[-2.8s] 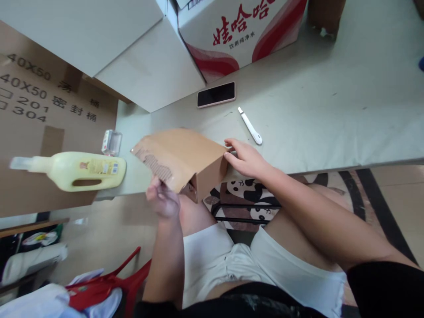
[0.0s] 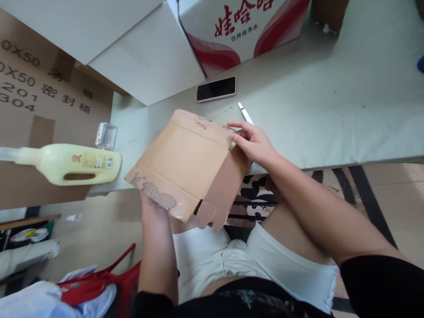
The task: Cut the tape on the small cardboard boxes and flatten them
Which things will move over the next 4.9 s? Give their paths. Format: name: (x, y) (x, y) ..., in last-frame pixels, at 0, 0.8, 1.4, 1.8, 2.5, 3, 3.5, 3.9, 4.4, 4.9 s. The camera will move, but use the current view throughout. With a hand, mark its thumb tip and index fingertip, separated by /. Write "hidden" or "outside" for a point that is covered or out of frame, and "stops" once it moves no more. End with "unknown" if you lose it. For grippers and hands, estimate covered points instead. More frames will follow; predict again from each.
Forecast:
small brown cardboard box: (191, 168) (182, 163) (181, 163) (190, 156) (204, 101) (205, 113) (410, 60) outside outside outside
left hand: (148, 167)/(159, 168) (137, 174)/(148, 169) unknown
right hand: (230, 136)/(224, 127) (226, 142)/(230, 143) (225, 140)/(228, 142) (238, 136)/(241, 140) (226, 116)/(233, 109) (237, 139)/(249, 136) (361, 144)/(340, 171) (369, 49)/(371, 58) (337, 17)/outside (340, 49)/(344, 34)

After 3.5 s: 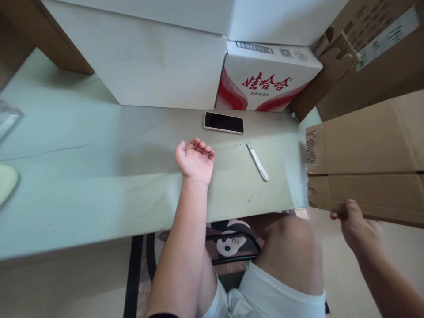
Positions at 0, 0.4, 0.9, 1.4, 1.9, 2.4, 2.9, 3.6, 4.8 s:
small brown cardboard box: (371, 159) (369, 99) (323, 80) (322, 93) stops
small brown cardboard box: (56, 42) (56, 42) (56, 42) (56, 42) (56, 42) (46, 39) (35, 35) (193, 174) (233, 164)
left hand: (182, 141)/(195, 143) (180, 140)/(193, 141) (177, 136)/(188, 141) (160, 140)/(170, 144) (90, 164)/(96, 168) (95, 169)/(92, 173) (75, 178)/(72, 181) (74, 174)/(101, 146) (204, 198)/(185, 194)
right hand: (345, 196)/(336, 213) (333, 141)/(330, 145) (310, 116)/(317, 101) (311, 133)/(310, 125) (224, 143)/(225, 144) unknown

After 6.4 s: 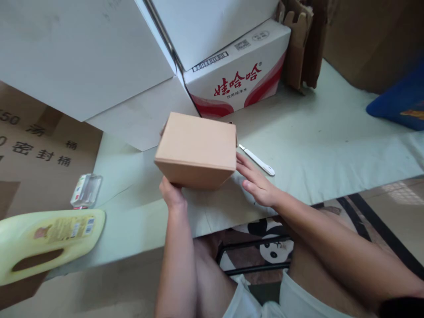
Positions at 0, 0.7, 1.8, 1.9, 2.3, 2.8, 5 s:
small brown cardboard box: (199, 150) (223, 156) (216, 182) (216, 182) (214, 172) (214, 169) (218, 170)
white utility knife: (257, 161) hidden (260, 163) (262, 164) (268, 182) (261, 212) (285, 210)
left hand: (166, 173)/(171, 168) (217, 180)/(222, 191) (183, 178)/(184, 169) (183, 178)/(184, 169) (182, 172)/(183, 164) (182, 172)/(183, 164) (188, 172)/(188, 164)
right hand: (241, 185)/(224, 164) (253, 174)/(245, 164) (263, 171)/(262, 166) (267, 172)/(265, 171) (284, 202)/(267, 202) (261, 236)/(250, 234) (267, 203)/(263, 203)

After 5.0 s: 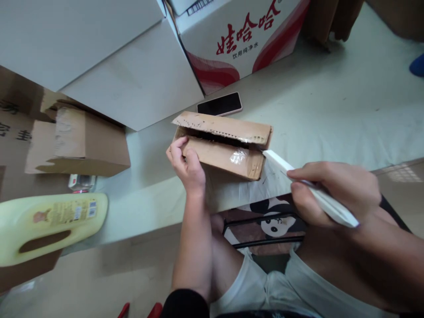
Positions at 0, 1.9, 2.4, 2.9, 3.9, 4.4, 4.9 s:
small brown cardboard box: (222, 146) (228, 162) (235, 133) (212, 125) (230, 137) (229, 154) (224, 155)
right hand: (286, 179)/(281, 180) (275, 151)/(273, 127) (265, 151)/(288, 112) (249, 164)/(259, 120) (276, 133)/(272, 132) (282, 141)/(277, 140) (280, 128)/(283, 119)

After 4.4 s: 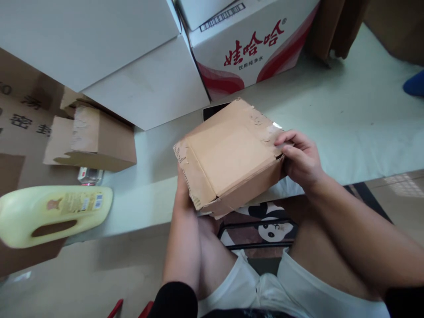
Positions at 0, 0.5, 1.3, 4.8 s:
small brown cardboard box: (231, 157) (226, 158) (230, 138) outside
right hand: (278, 148)/(275, 147) (279, 136)/(282, 128) (281, 130)/(280, 128) (325, 54)/(329, 56)

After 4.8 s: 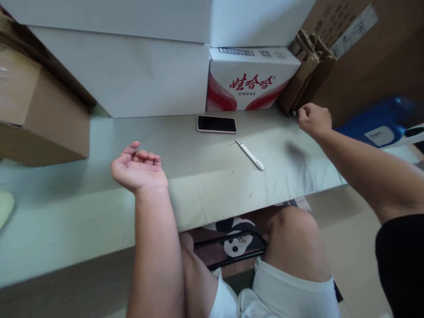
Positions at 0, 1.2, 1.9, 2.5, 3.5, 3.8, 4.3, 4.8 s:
small brown cardboard box: (40, 115) (31, 127) (196, 168) (219, 160) (222, 160) stops
left hand: (123, 153)/(131, 145) (12, 214)/(24, 208) unknown
right hand: (296, 109)/(295, 111) (93, 144)/(92, 136) (250, 175)/(240, 161) (269, 164)/(255, 146) (254, 165)/(244, 160) (264, 168)/(245, 163) (258, 168)/(245, 164) (261, 168)/(248, 156)

